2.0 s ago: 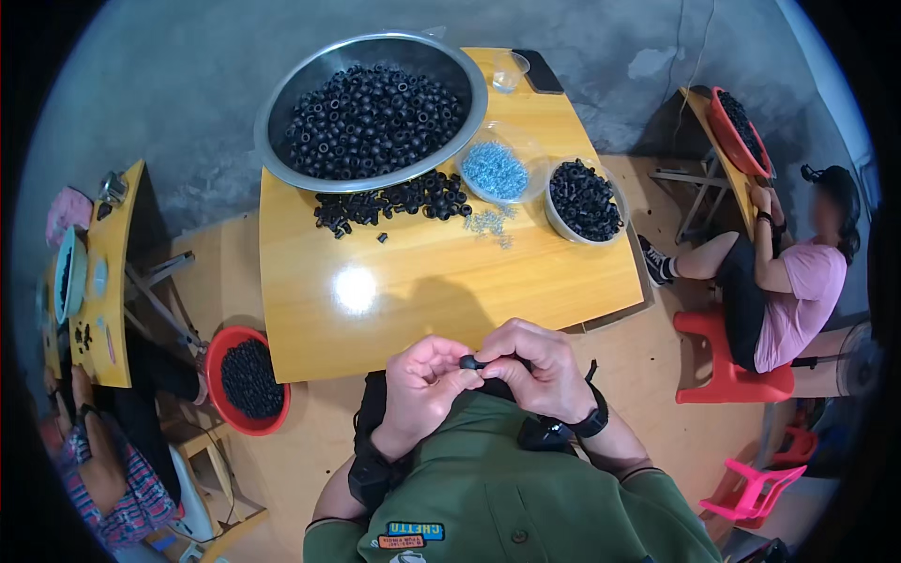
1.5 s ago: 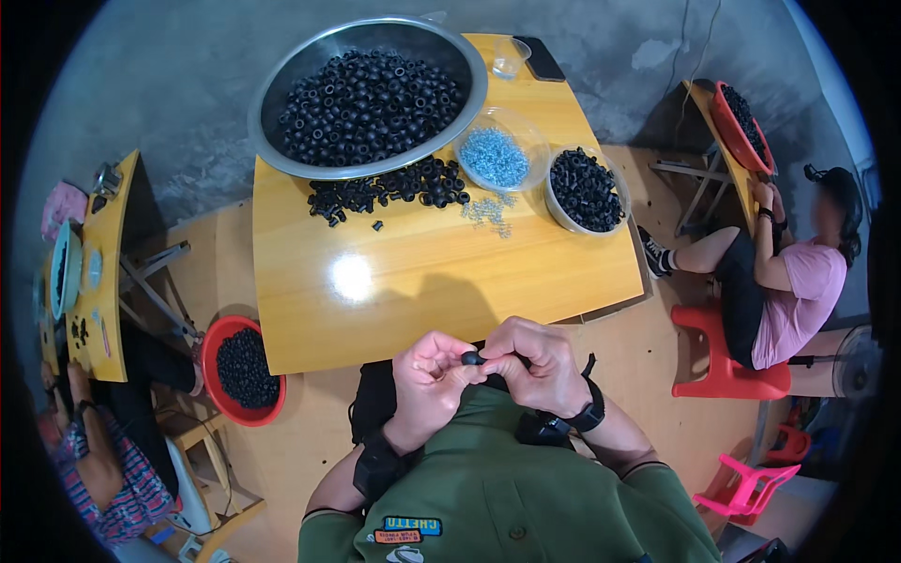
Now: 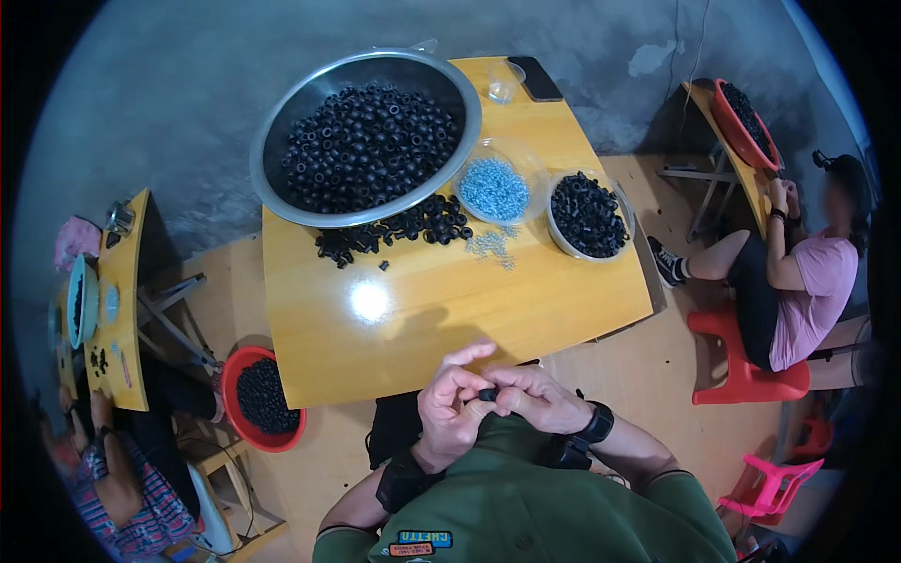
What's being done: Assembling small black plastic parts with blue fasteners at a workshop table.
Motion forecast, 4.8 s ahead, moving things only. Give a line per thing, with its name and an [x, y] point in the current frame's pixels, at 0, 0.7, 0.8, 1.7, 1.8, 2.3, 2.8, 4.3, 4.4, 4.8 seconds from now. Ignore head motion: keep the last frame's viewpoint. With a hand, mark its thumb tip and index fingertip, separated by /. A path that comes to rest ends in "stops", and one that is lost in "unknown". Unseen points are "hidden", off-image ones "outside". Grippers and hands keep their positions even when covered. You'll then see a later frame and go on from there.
round black plastic cord lock: [487, 394] [421, 362] [371, 366] hidden hidden hidden hidden hidden hidden hidden
small black plastic plunger: [383, 265] [383, 265] [383, 265] [420, 287] [438, 295] [444, 292] stops
left hand: [498, 398]/[486, 388] [431, 368]/[424, 353] [375, 369]/[370, 357] [342, 325]/[350, 305] [378, 318]/[385, 302] [403, 303]/[405, 287] [423, 330]/[438, 329] [425, 342]/[425, 340] stops
right hand: [495, 397]/[484, 402] [435, 356]/[419, 369] [420, 351]/[404, 362] [437, 300]/[427, 287] [450, 307]/[442, 292] [445, 271]/[441, 247] [442, 345]/[431, 326] [518, 285]/[519, 273] [517, 286]/[520, 273] [515, 288]/[511, 276]

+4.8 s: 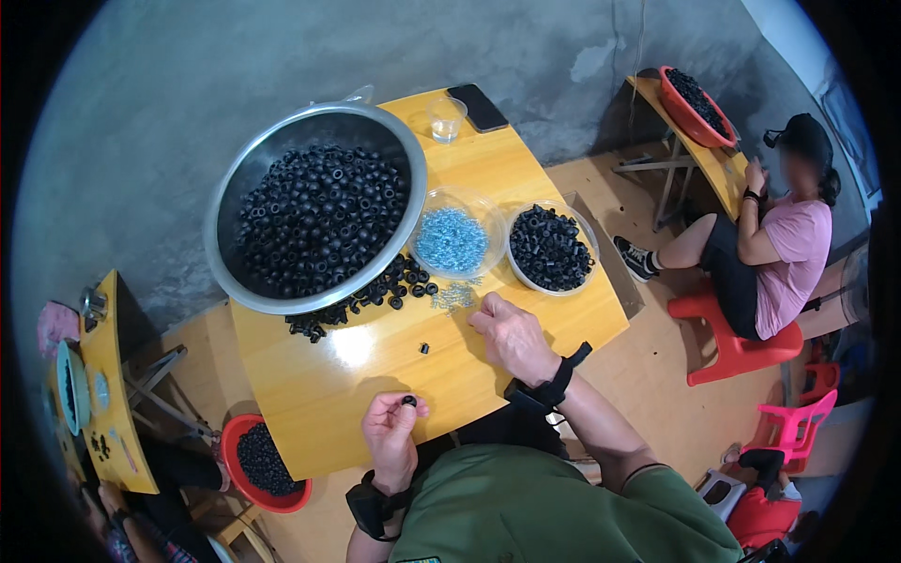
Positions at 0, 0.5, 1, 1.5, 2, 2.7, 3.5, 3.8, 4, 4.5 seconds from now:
small black plastic plunger: [424, 348] [424, 348] [424, 348] [424, 348] [429, 376] [438, 421] [454, 425] [459, 429] hidden hidden
round black plastic shell: [408, 401] [415, 404] [441, 414] [421, 412] [401, 409] [424, 411] [446, 422] [449, 428] [452, 426] [457, 429]
small metal spring: hidden [482, 312] [443, 412] hidden hidden hidden hidden hidden hidden hidden
left hand: [409, 404]/[410, 398] [413, 406]/[418, 399] [444, 420]/[443, 410] [427, 423]/[428, 413] [397, 413]/[403, 404] [427, 414]/[424, 404] [447, 428]/[446, 417] [454, 430]/[449, 422] [454, 428]/[450, 423] [461, 432]/[455, 427]
right hand: [489, 332]/[483, 322] [493, 305]/[491, 304] [450, 412]/[449, 406] [456, 419]/[430, 418] [453, 357]/[437, 351] [449, 424]/[440, 414] [459, 428]/[458, 423] [469, 423]/[464, 423] [476, 420]/[463, 421] [470, 426]/[470, 424]

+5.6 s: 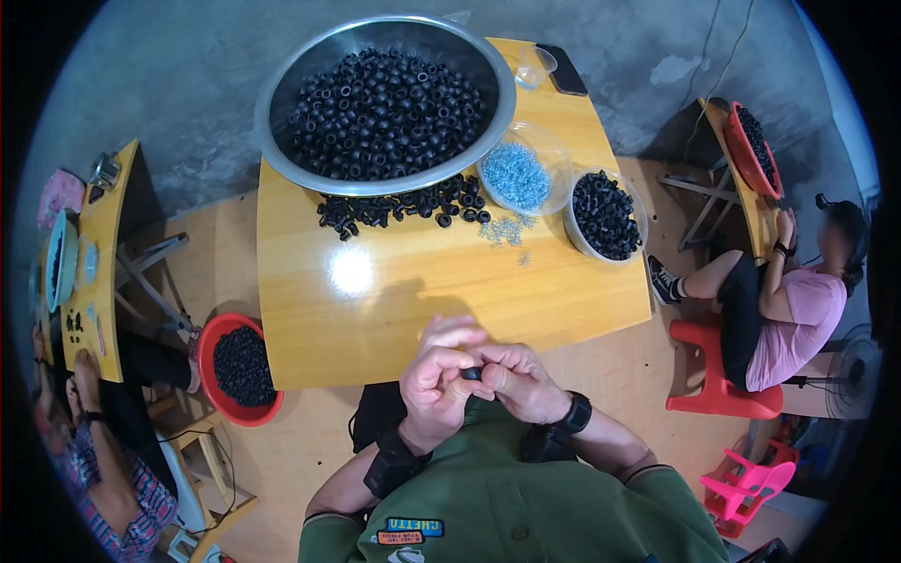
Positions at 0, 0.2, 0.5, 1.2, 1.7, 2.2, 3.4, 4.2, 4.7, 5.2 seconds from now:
round black plastic shell: [472, 373] [465, 372] [436, 364] hidden hidden hidden hidden hidden hidden hidden
round black plastic shell: hidden hidden hidden hidden [445, 256] [424, 327] [442, 353] [405, 337] [388, 331] [419, 352]
left hand: [488, 374]/[470, 364] [485, 380]/[470, 366] [449, 369]/[439, 356] [214, 379]/[215, 369] [355, 323]/[367, 310] [412, 326]/[425, 319] [437, 359]/[441, 345] [400, 341]/[406, 332] [382, 332]/[389, 324] [413, 354]/[419, 344]
right hand: [478, 374]/[458, 374] [476, 368]/[452, 369] [446, 354]/[429, 359] [456, 303]/[454, 273] [455, 265]/[453, 247] [439, 329]/[439, 315] [459, 343]/[454, 338] [434, 321]/[428, 303] [420, 232]/[423, 220] [451, 348]/[443, 336]

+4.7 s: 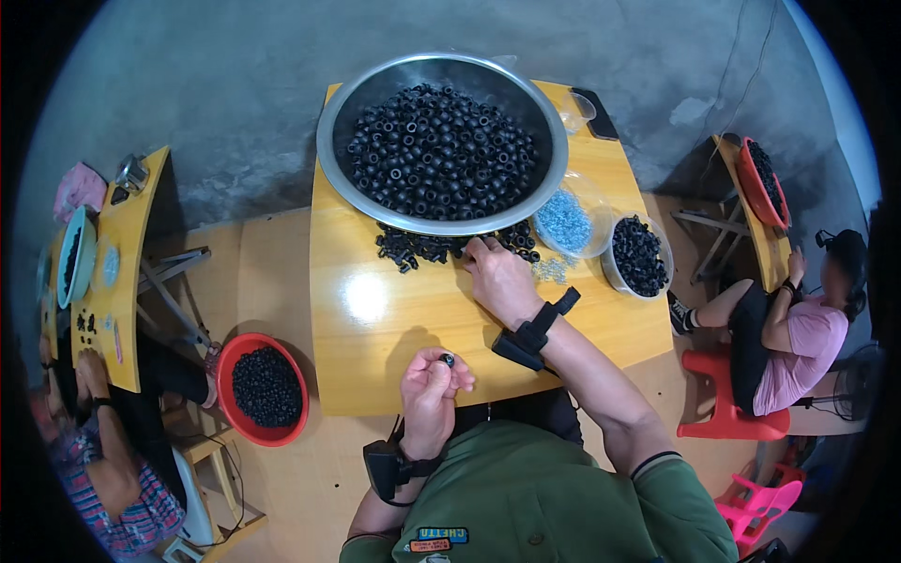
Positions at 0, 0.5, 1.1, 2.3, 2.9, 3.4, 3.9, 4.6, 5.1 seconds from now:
round black plastic shell: [446, 360] [479, 381] [507, 399] [521, 402] [517, 406] [516, 418] hidden hidden hidden
small black plastic plunger: hidden [506, 373] [526, 398] [533, 402] hidden hidden hidden hidden hidden
left hand: [441, 362]/[447, 354] [475, 383]/[479, 373] [509, 403]/[507, 394] [519, 405]/[516, 397] [521, 406]/[514, 402] [530, 422]/[516, 412] [495, 409]/[488, 395] [232, 398]/[231, 386] [447, 348]/[456, 338]
right hand: [472, 267]/[476, 256] [513, 377]/[507, 365] [532, 398]/[529, 396] [534, 407]/[539, 402] [529, 407]/[536, 410] [523, 424]/[505, 414] [488, 400]/[467, 393] [520, 348]/[522, 318] [568, 306]/[568, 295]

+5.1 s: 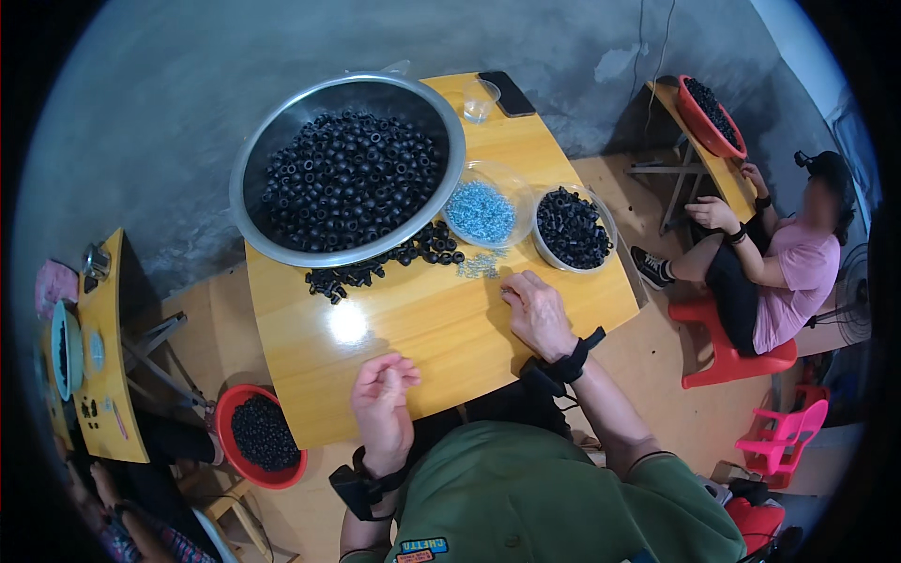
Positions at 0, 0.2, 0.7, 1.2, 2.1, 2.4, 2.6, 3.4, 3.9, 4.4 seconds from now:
small metal spring: hidden [488, 306] hidden hidden [405, 350] [408, 356] [422, 354] [485, 344] [475, 370] hidden
round black plastic shell: hidden hidden hidden hidden hidden [431, 316] [439, 329] [453, 353] [462, 370] [443, 372]
left hand: [387, 367]/[396, 356] [443, 351]/[440, 332] [445, 331]/[439, 312] [442, 351]/[443, 341] [397, 350]/[399, 344] [401, 356]/[401, 348] [410, 358]/[408, 351] [437, 336]/[432, 326] [463, 373]/[462, 363] [444, 377]/[446, 366]
right hand: [512, 297]/[508, 286] [499, 315]/[493, 300] [497, 308]/[497, 297] [455, 361]/[451, 348] [424, 287]/[411, 257] [444, 325]/[434, 309] [453, 346]/[447, 325] [499, 348]/[498, 345] [491, 372]/[486, 368] [472, 382]/[464, 381]

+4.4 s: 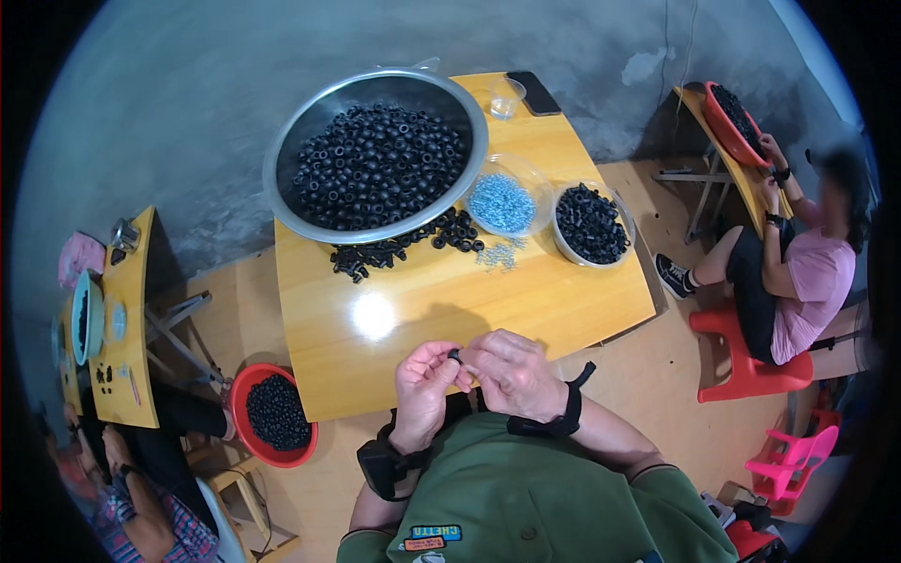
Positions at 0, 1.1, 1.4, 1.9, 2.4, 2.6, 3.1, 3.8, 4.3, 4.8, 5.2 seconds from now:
round black plastic shell: [455, 355] [352, 302] [405, 299] [424, 330] [456, 353] [475, 361] [486, 375] [493, 379] [500, 376] [501, 378] [501, 387]
bunch of small black plastic plungers: hidden [427, 288] [453, 299] stops
small black plastic plunger: hidden hidden hidden [482, 301] [504, 337] [504, 355] [505, 375] [503, 379] hidden hidden hidden
left hand: [455, 359]/[458, 349] [351, 307]/[347, 289] [401, 301]/[402, 289] [423, 333]/[428, 324] [454, 354]/[457, 343] [473, 362]/[476, 353] [487, 378]/[487, 368] [493, 381]/[490, 374] [502, 379]/[498, 374] [504, 377]/[498, 371] [502, 385]/[503, 381]
right hand: [482, 365]/[473, 363] [448, 317]/[424, 291] [487, 328]/[463, 299] [491, 312]/[485, 294] [507, 338]/[501, 330] [511, 357]/[504, 348] [512, 377]/[513, 373] [506, 380]/[513, 376] [513, 376]/[516, 373] [512, 377]/[512, 373] [510, 388]/[486, 388]

